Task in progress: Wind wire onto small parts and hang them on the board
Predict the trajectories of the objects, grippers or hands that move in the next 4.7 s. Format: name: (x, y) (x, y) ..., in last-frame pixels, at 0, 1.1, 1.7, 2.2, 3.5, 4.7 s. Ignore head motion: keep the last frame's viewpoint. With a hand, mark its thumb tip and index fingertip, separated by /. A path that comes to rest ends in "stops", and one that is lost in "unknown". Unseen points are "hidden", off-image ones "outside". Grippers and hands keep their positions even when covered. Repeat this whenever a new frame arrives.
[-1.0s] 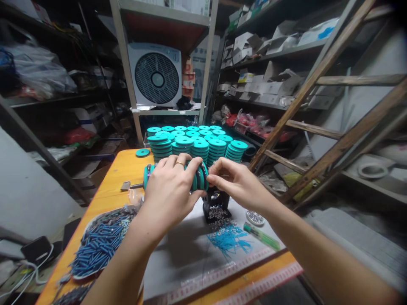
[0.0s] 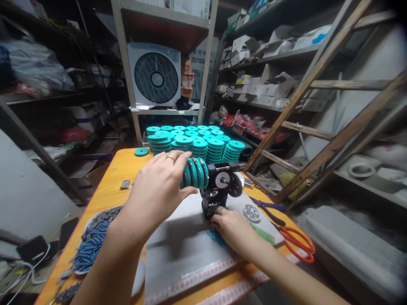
right hand: (214, 221)/(213, 227) (215, 222)/(211, 224) (218, 205)/(215, 205) (207, 171)/(203, 171) (210, 180)/(200, 177) (215, 221)/(213, 224)

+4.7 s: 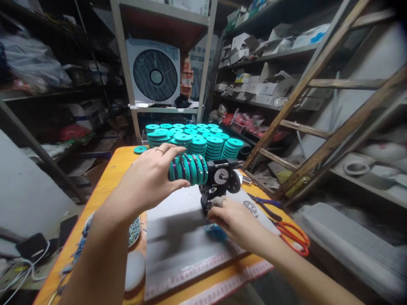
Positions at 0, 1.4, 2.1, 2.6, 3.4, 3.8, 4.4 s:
black winder crank handle: (235, 164) (235, 164) (235, 164) (235, 164) (235, 164) (235, 164) (246, 163)
left hand: (188, 181)/(186, 149) (188, 182)/(181, 158) (186, 182)/(180, 158) (185, 185)/(180, 156) (183, 184)/(179, 158) (182, 183)/(179, 158) (130, 152)/(136, 150)
right hand: (214, 216)/(211, 219) (193, 168)/(190, 165) (187, 166)/(184, 167) (186, 166)/(183, 167) (193, 179)/(184, 168) (194, 184)/(182, 174) (257, 175)/(251, 162)

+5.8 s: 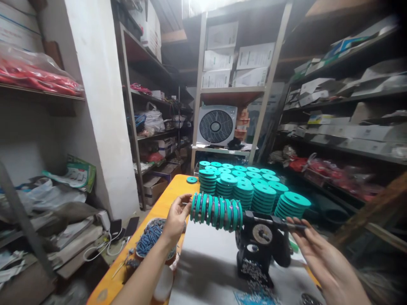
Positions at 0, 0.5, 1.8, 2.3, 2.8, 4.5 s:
black winder crank handle: (295, 227) (308, 282) (297, 272) (303, 279) (308, 285) (301, 243)
left hand: (193, 200)/(192, 195) (194, 197)/(191, 195) (193, 196)/(190, 194) (189, 195)/(189, 194) (190, 195)/(189, 195) (202, 272)/(195, 248)
right hand: (304, 230)/(299, 218) (320, 287)/(314, 275) (305, 268)/(301, 263) (311, 278)/(307, 270) (312, 281)/(308, 273) (330, 262)/(333, 237)

